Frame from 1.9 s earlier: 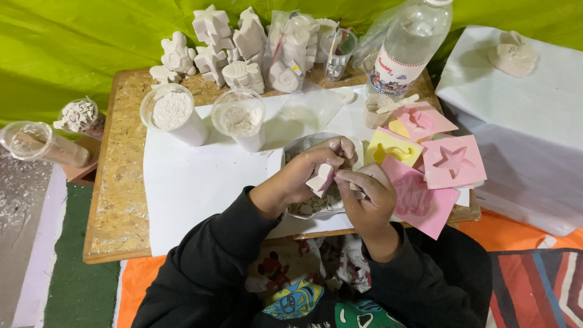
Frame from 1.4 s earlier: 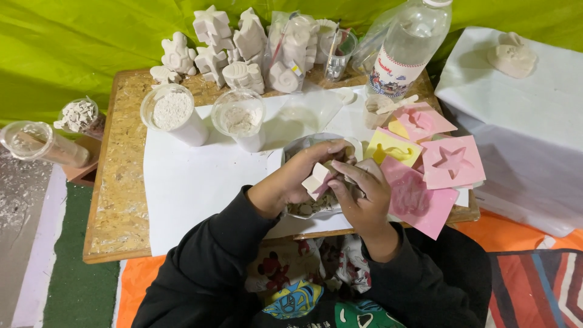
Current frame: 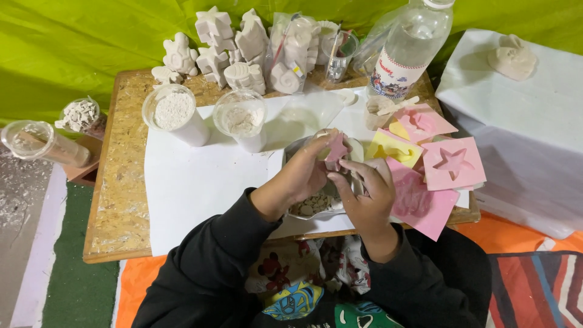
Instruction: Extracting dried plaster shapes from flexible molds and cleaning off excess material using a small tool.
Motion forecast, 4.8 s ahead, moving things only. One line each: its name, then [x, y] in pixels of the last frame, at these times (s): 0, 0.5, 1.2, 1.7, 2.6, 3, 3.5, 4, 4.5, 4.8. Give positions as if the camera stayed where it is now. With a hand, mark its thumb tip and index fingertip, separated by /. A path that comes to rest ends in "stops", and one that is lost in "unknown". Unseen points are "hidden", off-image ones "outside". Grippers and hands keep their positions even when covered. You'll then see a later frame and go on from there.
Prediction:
pink and white plaster star: [335, 150] [336, 147] [331, 144] [334, 147] [331, 143] [330, 143] [331, 145] [338, 151] [339, 164] [339, 164]
small thin scraping tool: [356, 178] [358, 172] [358, 169] [366, 171] [351, 166] [351, 164] [349, 164] [353, 168] [337, 174] [336, 175]
left hand: [331, 131]/[346, 138] [343, 136]/[346, 135] [332, 127]/[337, 127] [337, 136]/[343, 134] [333, 129]/[337, 136] [330, 129]/[338, 135] [329, 128]/[341, 133] [342, 134]/[353, 135] [345, 148]/[354, 150] [348, 150]/[354, 148]
right hand: [328, 170]/[340, 163] [347, 166]/[345, 166] [345, 165]/[349, 156] [354, 163]/[350, 167] [347, 165]/[345, 162] [347, 165]/[346, 161] [350, 164]/[350, 162] [351, 165]/[349, 163] [343, 174]/[339, 168] [343, 174]/[339, 168]

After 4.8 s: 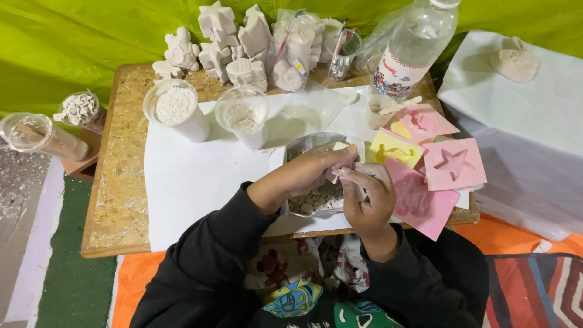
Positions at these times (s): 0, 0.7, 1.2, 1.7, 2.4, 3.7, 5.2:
pink and white plaster star: [340, 163] [340, 162] [343, 162] [333, 144] [339, 146] [344, 154] [334, 152]
small thin scraping tool: [338, 174] [344, 173] [349, 178] [355, 166] stops
left hand: [349, 149]/[355, 147] [350, 147]/[358, 148] [354, 153]/[359, 154] [327, 125]/[348, 127] [337, 126]/[352, 108] [347, 138]/[366, 129] [337, 126]/[355, 131]
right hand: [345, 174]/[341, 167] [344, 174]/[344, 166] [346, 176]/[345, 169] [352, 172]/[352, 166] [358, 171]/[353, 162] [357, 169]/[354, 162] [361, 169]/[359, 170]

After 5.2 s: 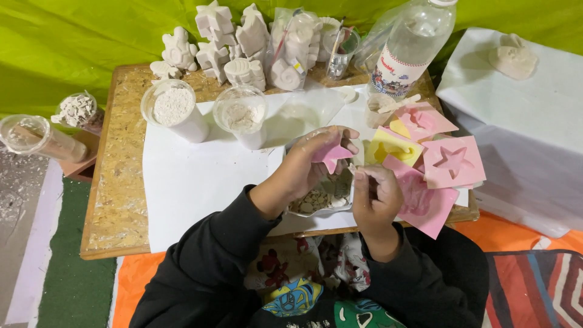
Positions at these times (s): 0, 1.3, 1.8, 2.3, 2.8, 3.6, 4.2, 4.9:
pink and white plaster star: [332, 152] [330, 156] [330, 154] [334, 158] [334, 159] [337, 161] stops
small thin scraping tool: [353, 169] [351, 169] [356, 162] [354, 166] [353, 165] [361, 178] stops
left hand: [334, 126]/[352, 132] [342, 136]/[346, 135] [336, 135]/[349, 135] [341, 138]/[354, 137] [341, 143]/[354, 144] [342, 146]/[357, 148] [346, 148]/[359, 149] [346, 141]/[359, 143]
right hand: [359, 169]/[357, 170] [355, 167]/[357, 169] [364, 168]/[365, 172] [360, 167]/[359, 173] [360, 168]/[360, 172] [347, 169]/[352, 167] [358, 164]/[356, 164] [352, 167]/[355, 167]

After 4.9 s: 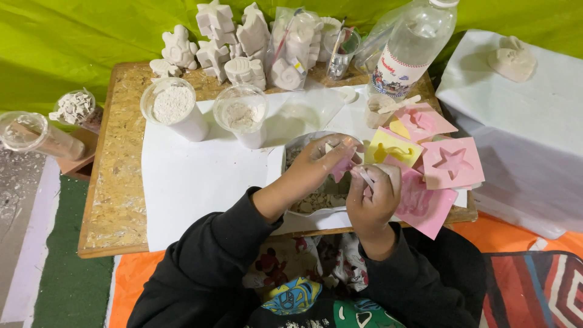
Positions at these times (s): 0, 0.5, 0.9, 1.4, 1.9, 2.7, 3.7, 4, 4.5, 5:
pink and white plaster star: [341, 161] [332, 146] [335, 152] [338, 158] [337, 163] [334, 165] [341, 166] [336, 161] stops
small thin scraping tool: [364, 177] [336, 174] [348, 180] [360, 162] [360, 165] [351, 168] [351, 169] [349, 170] [346, 171] [344, 178]
left hand: [349, 140]/[362, 143] [330, 121]/[343, 123] [333, 122]/[356, 134] [332, 120]/[358, 136] [333, 123]/[359, 143] [337, 128]/[356, 148] [338, 140]/[361, 156] [318, 127]/[357, 147] [320, 122]/[359, 149] [319, 115]/[354, 141]
right hand: [355, 167]/[357, 167] [343, 173]/[338, 170] [336, 176]/[344, 147] [363, 169]/[362, 166] [366, 167]/[359, 158] [354, 165]/[345, 162] [355, 170]/[351, 164] [346, 169]/[342, 165] [347, 169]/[336, 164] [340, 172]/[332, 171]

